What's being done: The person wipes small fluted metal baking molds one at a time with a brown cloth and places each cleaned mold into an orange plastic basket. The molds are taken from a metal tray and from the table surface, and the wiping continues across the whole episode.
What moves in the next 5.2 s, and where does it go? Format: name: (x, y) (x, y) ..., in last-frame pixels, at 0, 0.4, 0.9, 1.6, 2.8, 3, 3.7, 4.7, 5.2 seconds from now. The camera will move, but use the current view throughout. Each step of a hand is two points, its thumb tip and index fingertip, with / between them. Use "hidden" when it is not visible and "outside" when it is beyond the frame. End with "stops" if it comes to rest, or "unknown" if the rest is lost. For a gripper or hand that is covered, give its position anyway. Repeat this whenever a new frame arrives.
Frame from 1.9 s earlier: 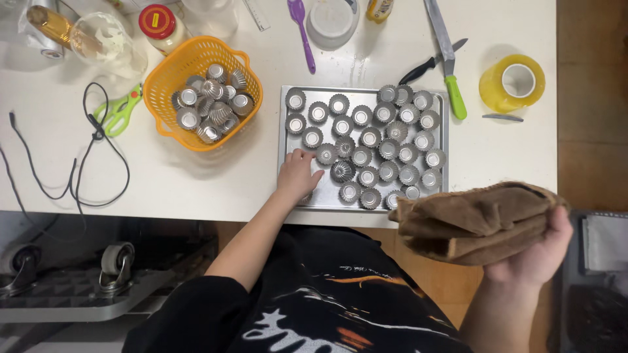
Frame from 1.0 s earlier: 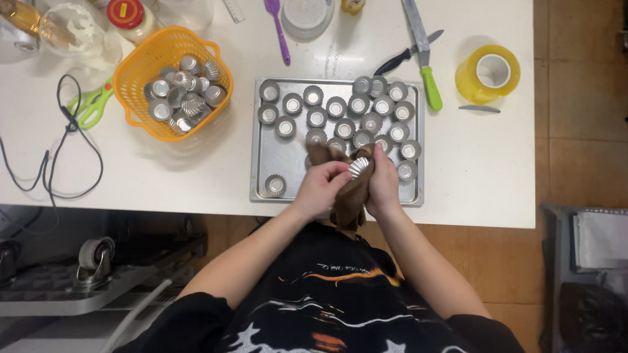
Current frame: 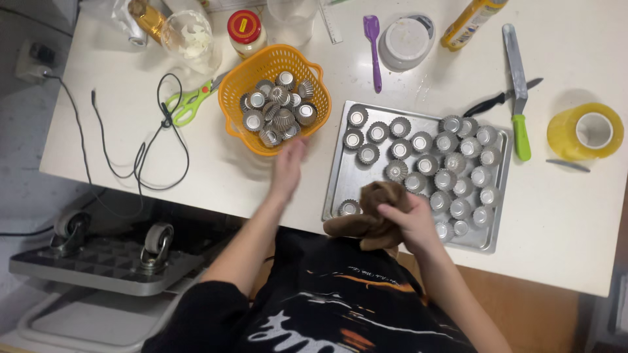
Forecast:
brown cloth: (375, 216) (410, 234) (466, 243) (406, 199) (419, 207) (415, 190) (357, 211) (399, 219) (479, 242)
fluted metal mold: (349, 209) (349, 209) (342, 203) (405, 219) hidden hidden hidden hidden hidden
left hand: (301, 142)/(308, 138) (267, 112)/(268, 105) (334, 211)/(337, 194) (395, 191)/(411, 195) (420, 186)/(423, 169) (429, 180)/(419, 147) (371, 183)/(376, 159) (251, 95)/(246, 79) (396, 211)/(415, 201)
right hand: (383, 209)/(379, 197) (434, 228)/(434, 217) (519, 260)/(500, 235) (392, 231)/(401, 218) (432, 205)/(408, 192) (421, 195)/(393, 189) (364, 177)/(349, 183) (457, 226)/(445, 209) (559, 274)/(539, 252)

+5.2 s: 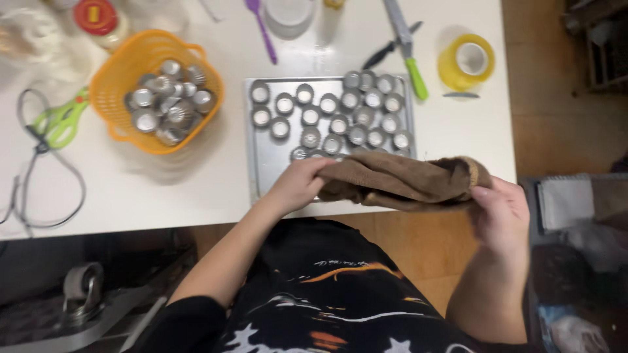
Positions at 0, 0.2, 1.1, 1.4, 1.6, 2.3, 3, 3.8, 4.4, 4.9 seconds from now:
brown cloth: (402, 182) (380, 218) (386, 216) (339, 192) (339, 189) (334, 180) (300, 154) (370, 208) (379, 213) (336, 207)
fluted metal mold: (300, 155) (300, 155) (286, 151) hidden hidden hidden hidden hidden hidden hidden
left hand: (324, 176)/(340, 162) (392, 222)/(398, 206) (295, 157)/(281, 133) (319, 160)/(335, 158) (319, 151)/(334, 152) (319, 142)/(337, 139) (288, 133)/(311, 123) (279, 140)/(267, 111) (278, 141)/(269, 125) (316, 162)/(328, 158)
right hand: (470, 188)/(453, 176) (482, 222)/(480, 153) (396, 186)/(394, 179) (340, 179)/(343, 168) (331, 171)/(334, 161) (331, 164)/(336, 145) (303, 158)/(301, 131) (384, 187)/(377, 176) (390, 189)/(381, 182) (328, 189)/(325, 174)

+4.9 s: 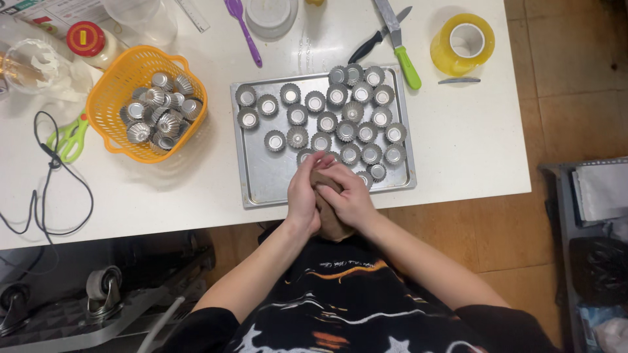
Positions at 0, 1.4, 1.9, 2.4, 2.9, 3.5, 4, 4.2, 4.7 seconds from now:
brown cloth: (329, 206) (328, 164) (271, 166) (337, 177) (381, 199) (396, 196) (335, 168) (331, 176) (321, 169)
fluted metal mold: (276, 142) (276, 142) (276, 142) (276, 142) (276, 142) (279, 149) (319, 141) (329, 150) (317, 152)
left hand: (308, 161)/(321, 157) (307, 131)/(319, 106) (256, 139)/(276, 127) (181, 117)/(175, 103) (262, 143)/(262, 133) (292, 156)/(280, 157) (308, 137)/(322, 122) (315, 136)/(338, 126) (299, 139)/(323, 125)
right hand: (319, 188)/(316, 173) (333, 133)/(326, 121) (275, 171)/(271, 146) (336, 155)/(340, 142) (388, 176)/(394, 167) (400, 176)/(404, 165) (334, 163)/(340, 142) (328, 175)/(333, 153) (316, 166)/(316, 151)

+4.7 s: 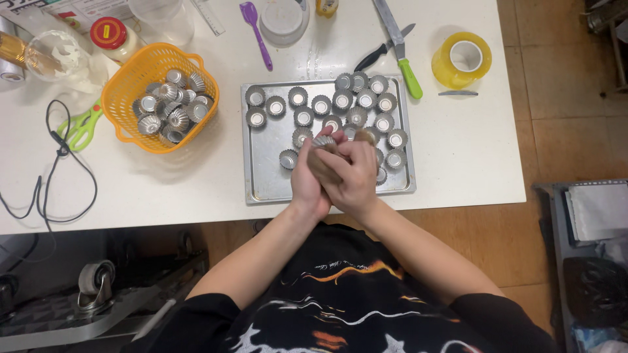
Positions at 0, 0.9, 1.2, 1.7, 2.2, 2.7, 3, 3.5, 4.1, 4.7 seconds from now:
brown cloth: (325, 167) (334, 176) (358, 164) (335, 179) (355, 168) (350, 190) (320, 190) (332, 188) (356, 210) (370, 210)
fluted metal mold: (325, 144) (322, 159) (320, 155) (325, 151) (331, 147) (271, 139) (237, 135) (182, 128) hidden hidden
left hand: (305, 138)/(328, 127) (302, 145)/(322, 138) (302, 140)/(319, 135) (312, 132)/(331, 130) (319, 124)/(332, 124) (318, 131)/(332, 130) (290, 134)/(307, 135) (169, 114)/(199, 118) (197, 109)/(201, 108) (295, 151)/(294, 151)
right hand: (320, 164)/(322, 149) (329, 190)/(326, 176) (350, 153)/(357, 135) (330, 164)/(329, 148) (362, 141)/(366, 129) (323, 168)/(316, 158) (298, 159)/(300, 156) (327, 161)/(325, 163) (370, 183)/(367, 180) (384, 181)/(377, 176)

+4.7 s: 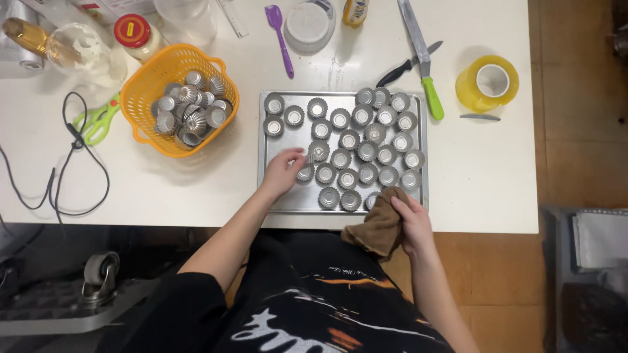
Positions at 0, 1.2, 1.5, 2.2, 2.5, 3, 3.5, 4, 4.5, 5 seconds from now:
brown cloth: (378, 226) (313, 186) (302, 185) (285, 183) (280, 197) (349, 205) (368, 218) (359, 217) (344, 210) (323, 189)
fluted metal mold: (305, 172) (278, 157) (288, 154) (271, 150) (264, 148) (204, 114) hidden hidden hidden hidden
fluted metal mold: hidden hidden hidden hidden hidden (301, 172) (301, 172) (301, 172) (295, 170) (288, 158)
left hand: (307, 159)/(306, 158) (273, 149)/(279, 133) (293, 153)/(298, 137) (286, 169)/(290, 159) (268, 147)/(274, 147) (191, 101)/(187, 111) (247, 129)/(248, 126) (307, 179)/(306, 173) (303, 175)/(307, 169) (313, 164)/(316, 161)
right hand: (394, 198)/(387, 191) (347, 143)/(311, 152) (304, 165)/(305, 151) (276, 168)/(288, 160) (280, 168)/(281, 161) (366, 184)/(366, 176) (391, 197)/(390, 192) (375, 196)/(377, 190) (357, 193)/(359, 186) (320, 185)/(328, 175)

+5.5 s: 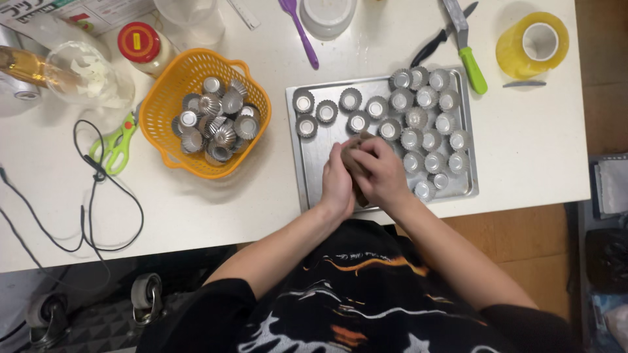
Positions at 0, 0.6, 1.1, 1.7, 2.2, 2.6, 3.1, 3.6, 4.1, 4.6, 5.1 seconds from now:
brown cloth: (356, 169) (358, 179) (363, 175) (347, 165) (328, 202) (398, 183) (386, 190) (371, 172) (380, 182) (378, 185) (348, 156)
fluted metal mold: (343, 161) (342, 153) (335, 157) (325, 163) (233, 133) hidden hidden hidden hidden hidden hidden
fluted metal mold: (306, 126) (306, 126) (306, 126) (306, 126) (306, 126) (306, 126) (317, 140) (355, 150) (325, 158) (324, 152) hidden
left hand: (334, 142)/(359, 136) (317, 122)/(346, 135) (358, 135)/(372, 125) (316, 137)/(344, 129) (216, 110)/(225, 103) (284, 114)/(277, 102) (314, 143)/(308, 132) (345, 152)/(354, 137) (319, 147)/(326, 144) (329, 154)/(325, 134) (330, 138)/(341, 126)
right hand: (351, 167)/(350, 153) (379, 152)/(366, 144) (370, 160)/(372, 140) (344, 133)/(338, 118) (362, 187)/(347, 166) (421, 175)/(417, 161) (405, 181)/(400, 168) (379, 158)/(379, 141) (394, 168)/(393, 157) (391, 171)/(389, 160) (343, 165)/(334, 152)

